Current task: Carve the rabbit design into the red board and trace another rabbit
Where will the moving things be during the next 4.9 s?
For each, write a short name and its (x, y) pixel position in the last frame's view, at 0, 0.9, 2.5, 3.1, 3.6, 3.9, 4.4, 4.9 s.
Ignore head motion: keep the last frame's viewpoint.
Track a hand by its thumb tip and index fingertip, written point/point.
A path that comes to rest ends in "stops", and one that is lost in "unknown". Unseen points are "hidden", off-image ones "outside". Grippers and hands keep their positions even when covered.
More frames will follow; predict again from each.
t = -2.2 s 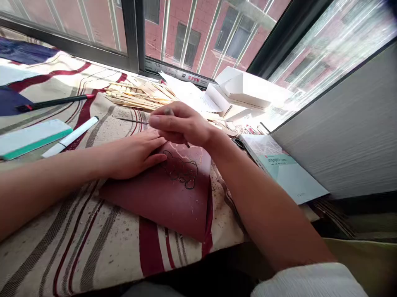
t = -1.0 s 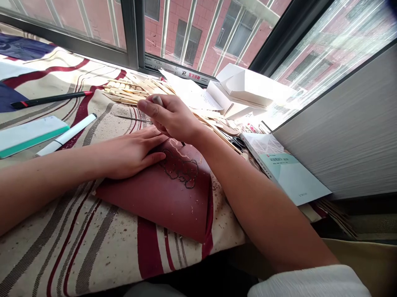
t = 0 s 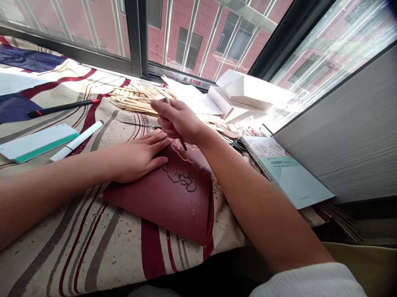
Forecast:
red board with rabbit drawing: (169, 189) (167, 190) hidden (162, 183) (162, 186) (166, 191) stops
metal carving tool: (176, 127) (189, 124) (158, 140) (206, 130) (202, 118) (196, 132) (193, 132) (190, 132)
right hand: (144, 88)/(168, 114) (172, 83)/(190, 106) (134, 140)/(158, 138) (180, 117)/(188, 127) (185, 56)/(195, 104) (184, 74)/(193, 120) (181, 73)/(196, 123) (174, 77)/(191, 123)

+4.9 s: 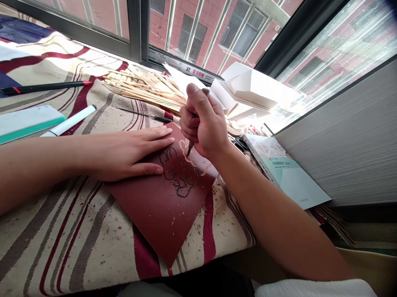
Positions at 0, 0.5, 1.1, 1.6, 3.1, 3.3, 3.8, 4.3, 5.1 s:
metal carving tool: (197, 124) (181, 128) (191, 125) (201, 126) (195, 127) (197, 129) (200, 126) (207, 122) (187, 129)
left hand: (165, 169)/(172, 140) (165, 170)/(177, 145) (165, 167)/(175, 139) (159, 169)/(174, 140) (173, 166)/(178, 148) (172, 166)/(178, 148) (172, 166)/(177, 144) (173, 165)/(174, 144) (129, 211)/(172, 148)
right hand: (184, 52)/(197, 114) (144, 101)/(182, 121) (162, 94)/(191, 117) (189, 104)/(210, 119) (180, 54)/(198, 125) (188, 66)/(198, 127) (194, 56)/(203, 122) (221, 46)/(213, 120) (167, 50)/(186, 116)

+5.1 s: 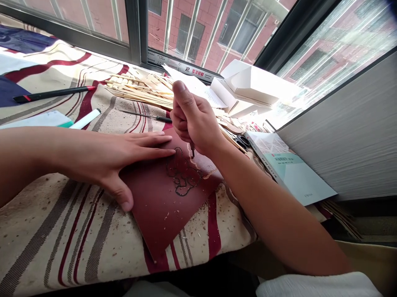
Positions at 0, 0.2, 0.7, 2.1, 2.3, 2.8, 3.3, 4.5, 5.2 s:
metal carving tool: (189, 128) (187, 130) (193, 126) (200, 124) (195, 124) (188, 125) (188, 124) (199, 125) (186, 131)
right hand: (168, 54)/(188, 116) (165, 67)/(183, 115) (189, 82)/(195, 114) (203, 55)/(203, 114) (195, 59)/(200, 120) (176, 63)/(189, 117) (178, 58)/(192, 123) (198, 48)/(197, 121) (155, 71)/(183, 130)

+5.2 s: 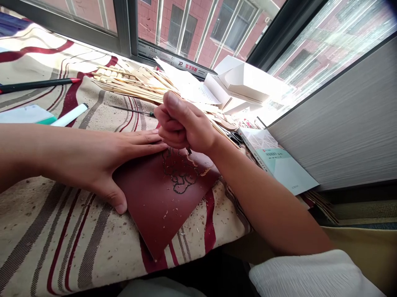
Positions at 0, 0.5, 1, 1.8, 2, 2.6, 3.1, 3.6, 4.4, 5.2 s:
metal carving tool: (182, 127) (181, 127) (191, 122) (203, 132) (202, 122) (206, 119) (199, 117) (200, 131) (205, 127) (207, 124)
right hand: (149, 61)/(178, 126) (156, 66)/(179, 124) (186, 66)/(191, 112) (218, 93)/(213, 117) (232, 59)/(215, 106) (219, 57)/(210, 114) (210, 49)/(203, 115) (207, 99)/(205, 115) (228, 74)/(222, 109) (228, 58)/(214, 112)

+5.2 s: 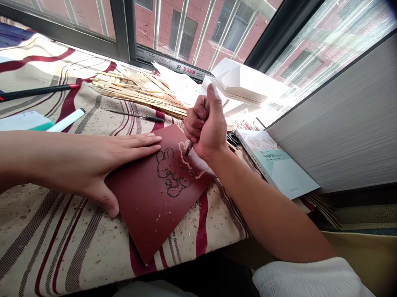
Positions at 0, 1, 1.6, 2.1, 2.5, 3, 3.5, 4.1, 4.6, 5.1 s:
metal carving tool: (198, 127) (186, 120) (185, 128) (197, 134) (201, 123) (196, 124) (191, 124) (196, 127) (195, 132) (197, 125)
left hand: (120, 200)/(157, 143) (121, 210)/(161, 142) (117, 201)/(159, 142) (119, 200)/(156, 144) (116, 207)/(159, 143) (118, 210)/(160, 142) (118, 208)/(161, 142) (122, 209)/(159, 143) (121, 207)/(160, 143) (117, 209)/(158, 142)
right hand: (215, 63)/(205, 116) (180, 69)/(189, 115) (182, 95)/(186, 115) (206, 102)/(207, 119) (214, 63)/(207, 112) (211, 61)/(201, 115) (194, 59)/(195, 115) (202, 91)/(202, 116) (210, 96)/(207, 117) (213, 62)/(202, 115)

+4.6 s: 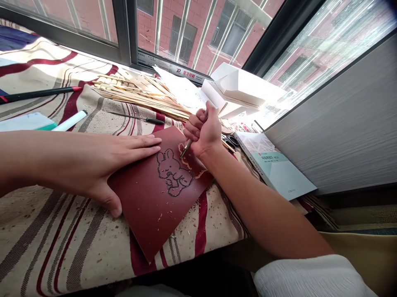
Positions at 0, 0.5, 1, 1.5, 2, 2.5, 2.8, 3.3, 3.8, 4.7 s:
metal carving tool: (195, 134) (197, 127) (195, 126) (193, 126) (189, 128) (192, 131) (195, 126) (191, 126) (195, 132) (194, 127)
right hand: (209, 99)/(206, 119) (212, 67)/(202, 117) (208, 63)/(199, 118) (199, 67)/(196, 119) (190, 90)/(193, 115) (202, 91)/(201, 118) (210, 67)/(201, 117) (191, 60)/(192, 120) (202, 95)/(200, 120) (197, 62)/(196, 119)

